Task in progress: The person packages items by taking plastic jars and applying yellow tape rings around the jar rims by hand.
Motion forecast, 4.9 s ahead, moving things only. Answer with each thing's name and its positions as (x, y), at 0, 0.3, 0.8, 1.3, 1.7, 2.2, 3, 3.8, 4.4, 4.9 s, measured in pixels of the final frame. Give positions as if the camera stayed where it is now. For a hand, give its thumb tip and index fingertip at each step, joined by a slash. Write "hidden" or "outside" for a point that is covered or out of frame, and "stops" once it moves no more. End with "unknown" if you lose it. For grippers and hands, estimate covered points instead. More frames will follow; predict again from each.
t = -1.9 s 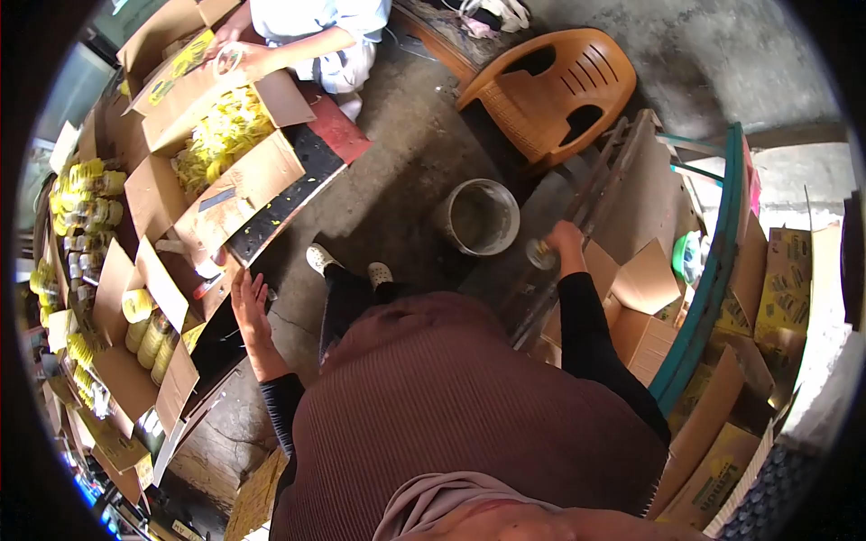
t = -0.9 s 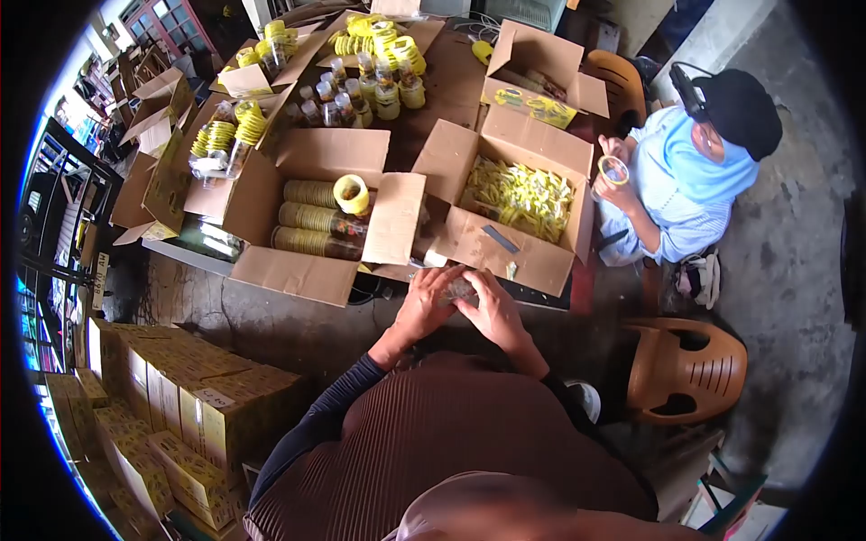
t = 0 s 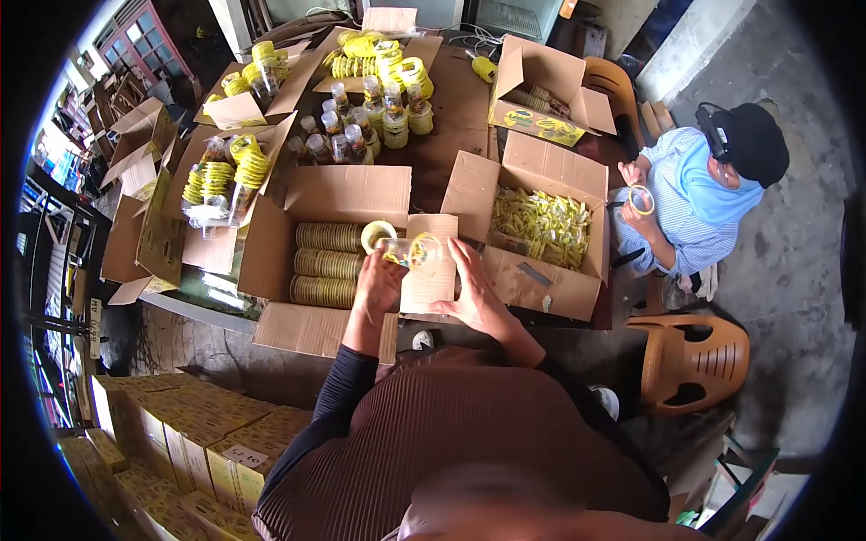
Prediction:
clear printed plastic cup: (409, 252) (397, 238) (371, 273) hidden hidden hidden hidden hidden hidden hidden
clear plastic cup with yellow rim: hidden hidden hidden hidden hidden hidden (555, 234) (601, 244) (588, 257) (581, 286)
short stack of yellow-rimmed cups: (520, 245) (520, 245) (520, 245) (520, 245) (520, 245) (520, 245) (541, 240) (538, 229) (542, 238) (545, 245)
left hand: (380, 241)/(387, 239) (366, 239)/(383, 240) (343, 255)/(338, 250) (388, 232)/(385, 206) (384, 226)/(380, 205) (399, 199)/(383, 171) (549, 267)/(544, 226) (544, 247)/(548, 209) (585, 271)/(576, 233) (580, 306)/(576, 283)
right hand: (433, 301)/(452, 234) (403, 255)/(403, 203) (392, 251)/(398, 198) (481, 268)/(497, 235) (531, 285)/(549, 261) (542, 258)/(548, 251) (555, 243)/(561, 238) (611, 253)/(618, 251) (602, 258)/(604, 253) (587, 274)/(590, 267)

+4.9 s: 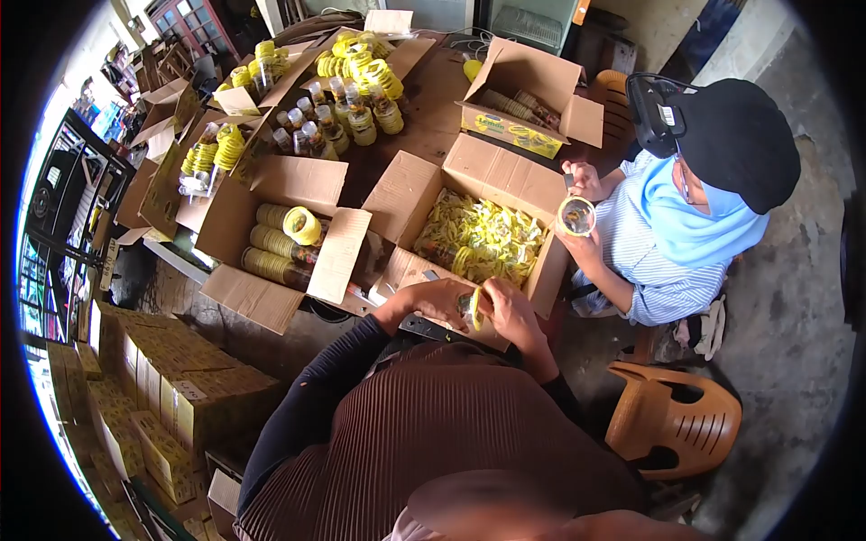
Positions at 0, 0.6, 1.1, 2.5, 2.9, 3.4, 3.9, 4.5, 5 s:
clear plastic cup with yellow rim: (472, 307) (465, 273) (458, 277) (466, 318) (455, 285) (467, 289) (469, 297) (470, 294) (439, 291)
left hand: (463, 328)/(472, 303) (460, 299)/(462, 271) (459, 297)/(458, 273) (467, 343)/(477, 312) (457, 309)/(447, 256) (473, 307)/(470, 265) (468, 315)/(463, 292) (469, 311)/(461, 286) (450, 308)/(439, 273)
right hand: (482, 294)/(488, 288) (471, 254)/(476, 254) (461, 262)/(468, 260) (504, 259)/(511, 261) (502, 272)/(514, 272) (482, 275)/(498, 269) (479, 288)/(485, 283) (476, 282)/(479, 279) (489, 285)/(500, 274)

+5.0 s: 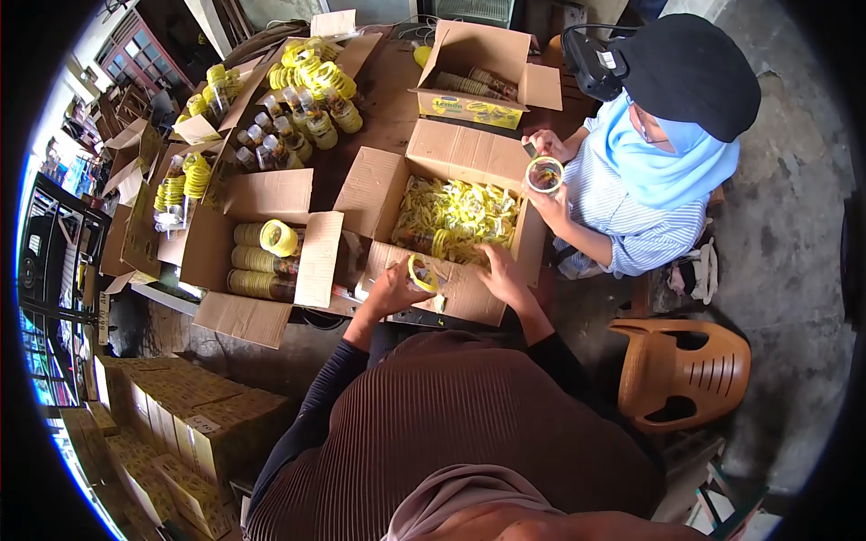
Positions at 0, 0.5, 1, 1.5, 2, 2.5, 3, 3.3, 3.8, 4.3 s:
clear plastic cup with yellow rim: (421, 276) (390, 282) (375, 278) (366, 275) (375, 256) (393, 265) (380, 260) (377, 263) (382, 269) (391, 270)
flat metal knife blade: (417, 263) (417, 263) (419, 271) (404, 269) (388, 266) (415, 268) (425, 268) (404, 259) (406, 259) (416, 261)
left hand: (434, 291)/(418, 258) (407, 298)/(391, 264) (394, 294)/(374, 264) (371, 297)/(360, 254) (383, 276)/(380, 241) (397, 285)/(391, 237) (385, 278)/(379, 236) (382, 283)/(371, 243) (384, 286)/(379, 251) (390, 287)/(389, 248)
right hand: (469, 262)/(478, 249) (473, 275)/(481, 267) (433, 274)/(436, 249) (434, 255)/(438, 249) (413, 271)/(410, 265) (427, 279)/(425, 272) (435, 272)/(436, 260) (415, 263)/(417, 245) (392, 258)/(397, 248) (527, 272)/(493, 268)

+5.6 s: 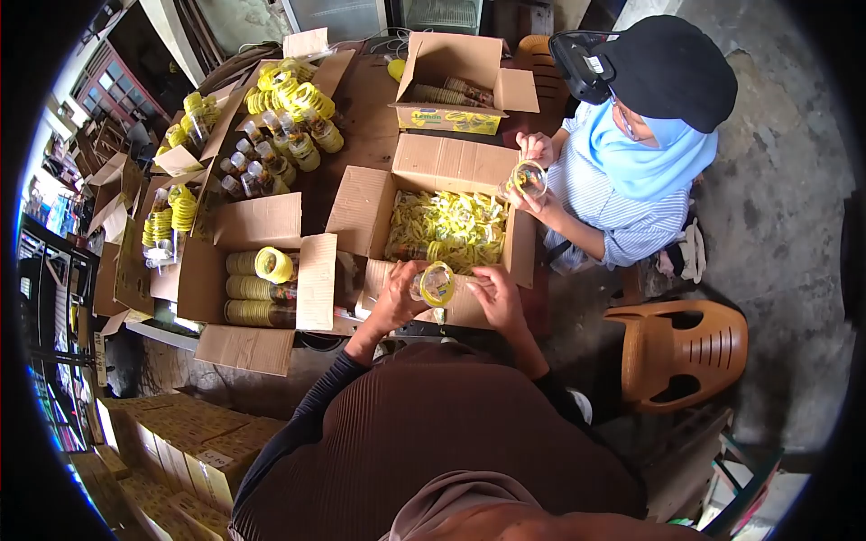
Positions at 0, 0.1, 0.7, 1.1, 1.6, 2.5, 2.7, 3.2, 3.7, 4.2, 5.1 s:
clear plastic cup with yellow rim: (434, 285) (442, 285) (445, 313) (455, 317) (463, 331) (441, 331) (414, 312) (417, 289) (444, 278) (454, 275) (451, 296)
left hand: (436, 299)/(426, 255) (443, 299)/(436, 262) (447, 300)/(441, 283) (449, 302)/(450, 299) (461, 315)/(462, 310) (435, 322)/(436, 313) (401, 303)/(404, 295) (403, 277)/(404, 267) (458, 298)/(438, 255) (462, 287)/(447, 250) (462, 324)/(458, 280)
right hand: (470, 283)/(478, 267) (459, 278)/(465, 263) (451, 291)/(454, 287) (464, 300)/(471, 291) (470, 308)/(477, 309) (513, 271)/(516, 276) (484, 284)/(489, 282) (451, 264)/(453, 253) (453, 253)/(455, 248) (455, 272)/(469, 255) (453, 289)/(458, 279)

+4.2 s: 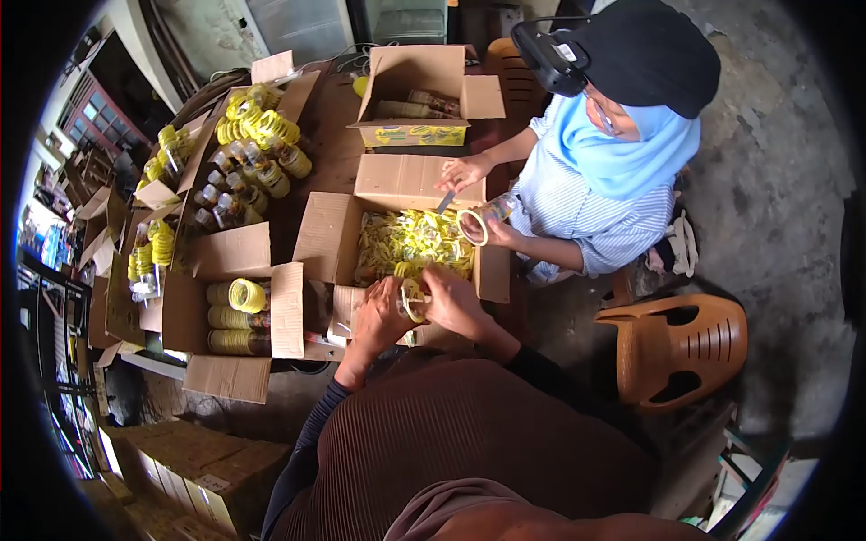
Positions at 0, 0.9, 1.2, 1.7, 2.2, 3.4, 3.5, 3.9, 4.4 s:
clear plastic cup with yellow rim: (411, 300) (411, 322) (408, 326) (425, 332) (432, 335) (424, 308) (422, 305) (425, 310) (431, 311)
left hand: (423, 311)/(403, 275) (424, 350)/(418, 304) (418, 350)/(415, 315) (431, 337)/(417, 316) (432, 338)/(420, 324) (426, 324)/(412, 279) (426, 324)/(413, 279) (430, 334)/(427, 300) (435, 327)/(424, 305)
right hand: (412, 298)/(426, 279) (412, 315)/(417, 303) (407, 312)/(417, 307) (434, 295)/(437, 299) (442, 296)/(448, 301) (427, 272)/(427, 271) (425, 270)/(424, 268) (423, 280)/(421, 279) (429, 274)/(433, 279)

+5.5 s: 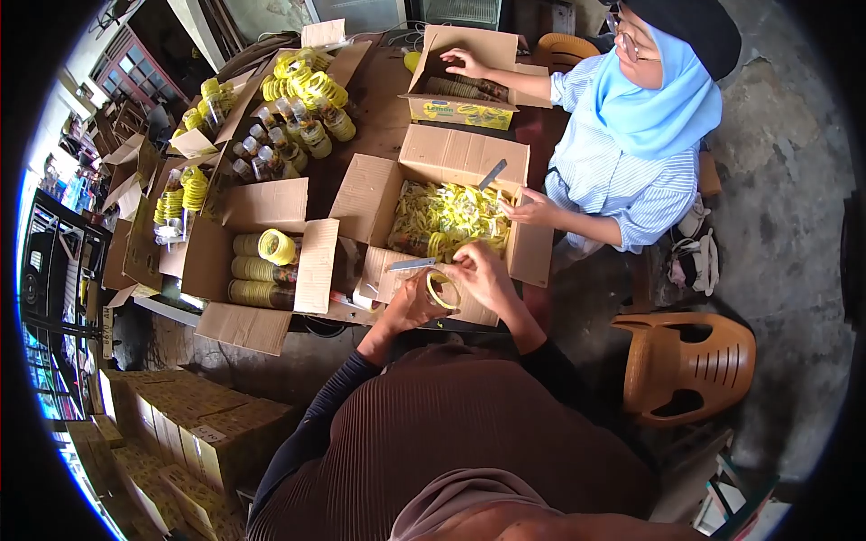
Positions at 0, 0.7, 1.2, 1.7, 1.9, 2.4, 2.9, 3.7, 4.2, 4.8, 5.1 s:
clear plastic cup with yellow rim: (441, 289) (441, 311) (443, 308) (411, 271) (405, 272) (389, 258) (356, 231) (360, 224) (391, 229) (390, 236) (388, 237)
left hand: (453, 312)/(440, 272) (448, 331)/(449, 299) (447, 317)/(435, 292) (427, 288)/(407, 254) (418, 284)/(401, 249) (403, 272)/(383, 240) (370, 244)/(345, 208) (371, 234)/(356, 202) (397, 238)/(384, 201) (394, 242)/(380, 211) (394, 247)/(375, 213)
right hand: (449, 269)/(458, 252) (441, 301)/(445, 289) (467, 249)/(467, 250) (486, 246)/(491, 244) (490, 234)/(494, 229) (456, 278)/(458, 270) (451, 280)/(454, 271) (457, 283)/(463, 262) (414, 239)/(423, 236) (405, 240)/(412, 239) (404, 244)/(409, 242)

